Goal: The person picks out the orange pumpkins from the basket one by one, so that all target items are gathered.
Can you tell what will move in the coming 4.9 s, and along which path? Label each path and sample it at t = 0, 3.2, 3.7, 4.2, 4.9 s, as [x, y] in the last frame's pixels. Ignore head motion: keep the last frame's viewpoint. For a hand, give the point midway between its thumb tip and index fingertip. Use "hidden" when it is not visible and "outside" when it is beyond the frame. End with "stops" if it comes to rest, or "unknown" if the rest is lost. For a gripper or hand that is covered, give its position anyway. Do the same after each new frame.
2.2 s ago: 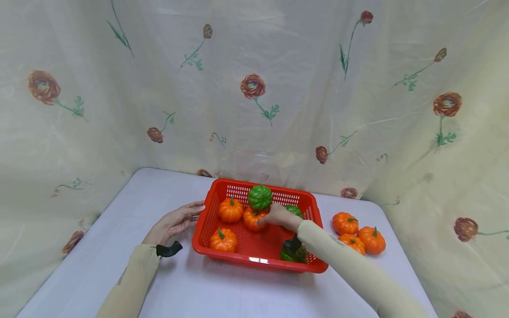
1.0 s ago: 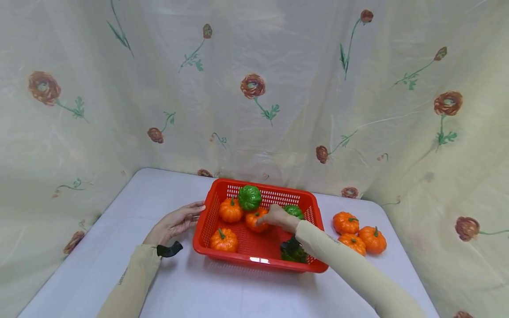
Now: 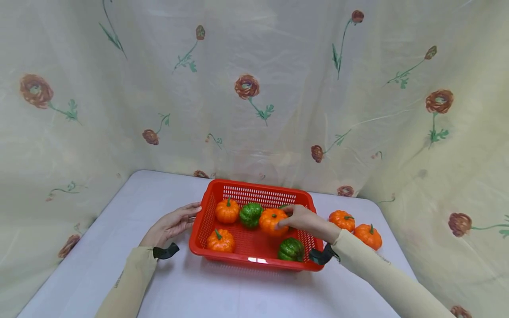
orange toy pumpkin: [274, 222] hidden [375, 263] stops

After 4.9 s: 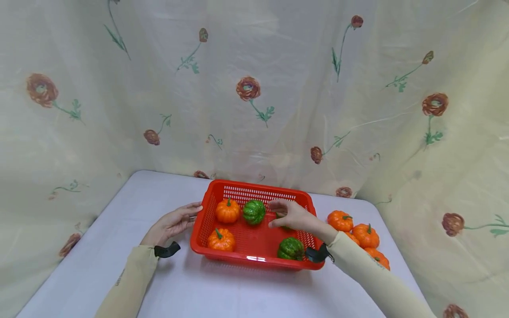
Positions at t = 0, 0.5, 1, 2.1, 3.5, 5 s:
orange toy pumpkin: [221, 241] [221, 241] [221, 241] [221, 239] [230, 236] [298, 232]
right hand: [273, 211] [245, 219] [234, 225] [231, 233] [240, 226] [306, 223]

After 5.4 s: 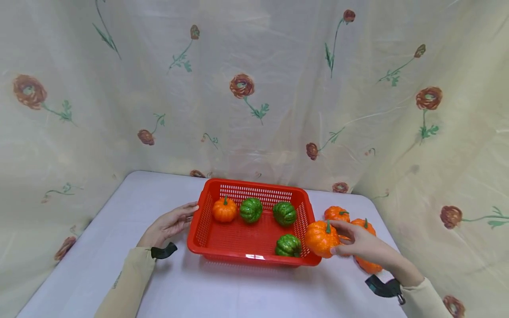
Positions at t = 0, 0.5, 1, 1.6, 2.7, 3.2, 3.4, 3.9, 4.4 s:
orange toy pumpkin: [322, 238] [345, 254] [347, 265] stops
right hand: [329, 229] [351, 246] [352, 256] [351, 257] [352, 258] [355, 248] [351, 240] [327, 216] [291, 197]

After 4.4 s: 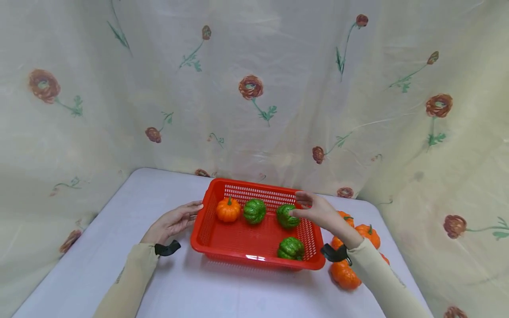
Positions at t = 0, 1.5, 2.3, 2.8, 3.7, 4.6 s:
orange toy pumpkin: [228, 210] [228, 210] [228, 211] [227, 212] [229, 212] [254, 218]
green toy pumpkin: [254, 211] [254, 211] [267, 210] [261, 211] stops
green toy pumpkin: [291, 249] [291, 249] [291, 249] [291, 249] [274, 245] [276, 240]
right hand: [295, 200] [238, 200] [237, 207] [237, 207] [238, 210] [262, 212]

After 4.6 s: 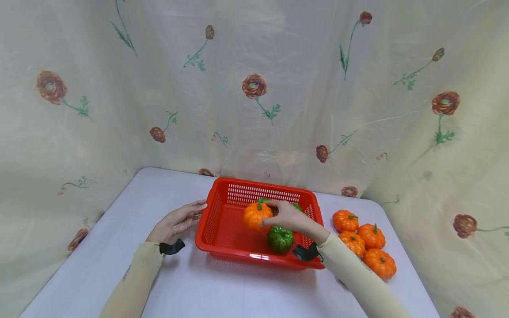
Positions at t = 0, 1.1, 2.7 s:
orange toy pumpkin: [258, 216] [351, 252] [390, 302]
right hand: [266, 210] [356, 245] [390, 293]

